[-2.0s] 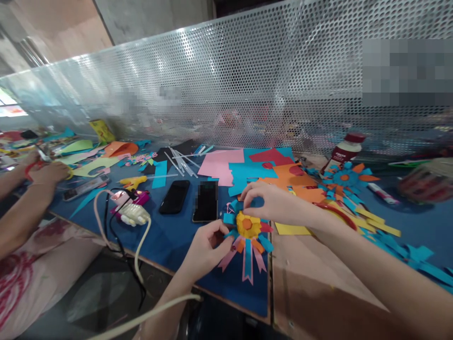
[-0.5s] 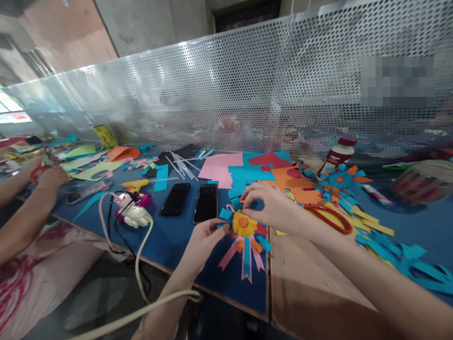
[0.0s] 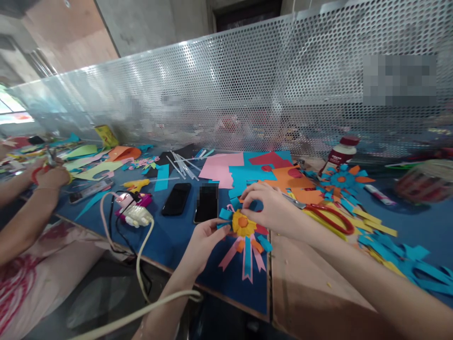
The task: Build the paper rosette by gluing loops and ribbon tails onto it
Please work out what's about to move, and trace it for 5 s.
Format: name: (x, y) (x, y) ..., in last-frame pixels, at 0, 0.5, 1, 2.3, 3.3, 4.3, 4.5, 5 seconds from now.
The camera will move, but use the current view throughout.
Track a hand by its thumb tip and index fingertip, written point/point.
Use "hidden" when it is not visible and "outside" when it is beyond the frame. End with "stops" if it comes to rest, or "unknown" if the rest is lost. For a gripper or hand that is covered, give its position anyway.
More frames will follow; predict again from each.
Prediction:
left hand: (231, 225)/(233, 224) (226, 222)/(224, 214) (230, 224)/(228, 213) (231, 231)/(224, 208) (232, 231)/(225, 209) (238, 235)/(231, 209) (240, 235)/(231, 209) (236, 228)/(235, 213)
right hand: (244, 209)/(246, 214) (244, 207)/(247, 212) (244, 208)/(246, 212) (263, 254)/(255, 264) (253, 264)/(250, 258) (255, 269)/(254, 269) (259, 264)/(260, 267) (258, 253)/(250, 236)

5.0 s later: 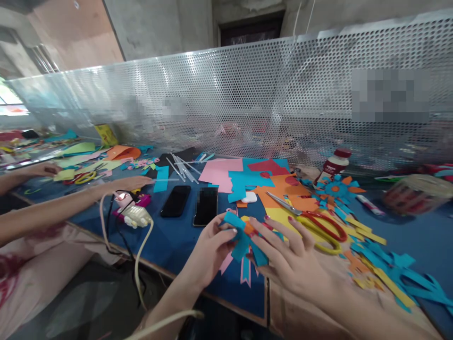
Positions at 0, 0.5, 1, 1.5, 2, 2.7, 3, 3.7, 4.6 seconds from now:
yellow paper flower rosette with blue loops: (246, 232) (252, 225) (254, 229) (254, 229) (250, 224) (253, 228) (253, 228) (253, 229) (253, 238)
left hand: (238, 230)/(236, 216) (231, 227)/(239, 225) (245, 229)/(243, 223) (250, 233)/(246, 222) (243, 223)/(243, 218) (247, 225)/(246, 222) (247, 226)/(245, 224) (250, 228)/(249, 220) (246, 226)/(244, 229)
right hand: (258, 256)/(250, 239) (259, 222)/(258, 219) (258, 222)/(256, 221) (262, 224)/(256, 225) (257, 222)/(256, 217) (260, 223)/(261, 227) (261, 225)/(267, 234) (258, 226)/(258, 227) (254, 229)/(253, 228)

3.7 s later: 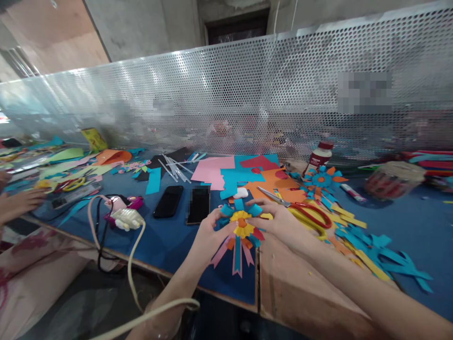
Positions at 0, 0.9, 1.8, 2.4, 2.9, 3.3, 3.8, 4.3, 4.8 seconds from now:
yellow paper flower rosette with blue loops: (241, 222) (241, 230) (242, 225) (251, 203) (245, 200) (247, 203) (247, 209) (238, 202) (235, 201)
left hand: (238, 221)/(238, 214) (235, 220)/(234, 222) (237, 218)/(235, 213) (245, 202)/(243, 199) (240, 199)/(239, 195) (242, 205)/(239, 201) (247, 210)/(242, 199) (236, 199)/(235, 194) (235, 195)/(235, 194)
right hand: (245, 218)/(246, 220) (242, 221)/(242, 220) (245, 219)/(246, 221) (259, 198)/(259, 204) (254, 204)/(255, 196) (257, 203)/(260, 191) (251, 208)/(256, 194) (251, 212)/(253, 202) (262, 229)/(252, 218)

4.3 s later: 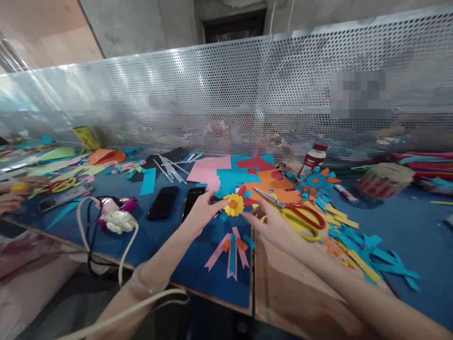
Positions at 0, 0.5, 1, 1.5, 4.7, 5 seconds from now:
yellow paper flower rosette with blue loops: (233, 204) (229, 203) (230, 205) (230, 209) (214, 212) (214, 212)
yellow hot glue gun: (20, 187) (20, 187) (20, 187) (20, 187) (102, 135) (246, 176)
blue paper loop: (249, 242) (249, 242) (248, 240) hidden hidden (243, 230)
left hand: (231, 201)/(230, 196) (230, 197)/(230, 196) (231, 206)/(227, 201) (233, 206)/(234, 205) (125, 158)/(115, 153) (240, 195)/(231, 189)
right hand: (246, 213)/(249, 204) (257, 231)/(248, 219) (257, 242)/(260, 246) (255, 228)/(256, 228) (235, 218)/(227, 219) (234, 175)/(215, 174)

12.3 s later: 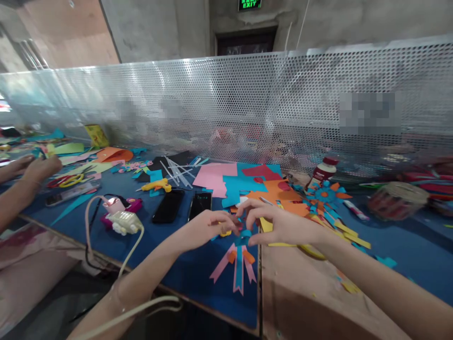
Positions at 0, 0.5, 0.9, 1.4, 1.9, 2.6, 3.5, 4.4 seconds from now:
yellow paper flower rosette with blue loops: (226, 229) (223, 228) (229, 219) (251, 213) (257, 221) (258, 227) (256, 226) (259, 230)
blue paper loop: (245, 233) (266, 232) (274, 226) (274, 229) (274, 231) (274, 239) (273, 238) (271, 242)
left hand: (236, 224)/(237, 234) (227, 230)/(219, 221) (233, 215)/(226, 208) (256, 212)/(248, 196) (262, 223)/(257, 216) (264, 229)/(259, 222) (262, 228)/(256, 222) (263, 230)/(263, 225)
right hand: (250, 246)/(252, 237) (271, 240)/(274, 242) (277, 232)/(282, 237) (279, 235)/(281, 240) (279, 238)/(281, 242) (278, 243)/(281, 247) (279, 242)/(279, 241) (266, 237)/(259, 228)

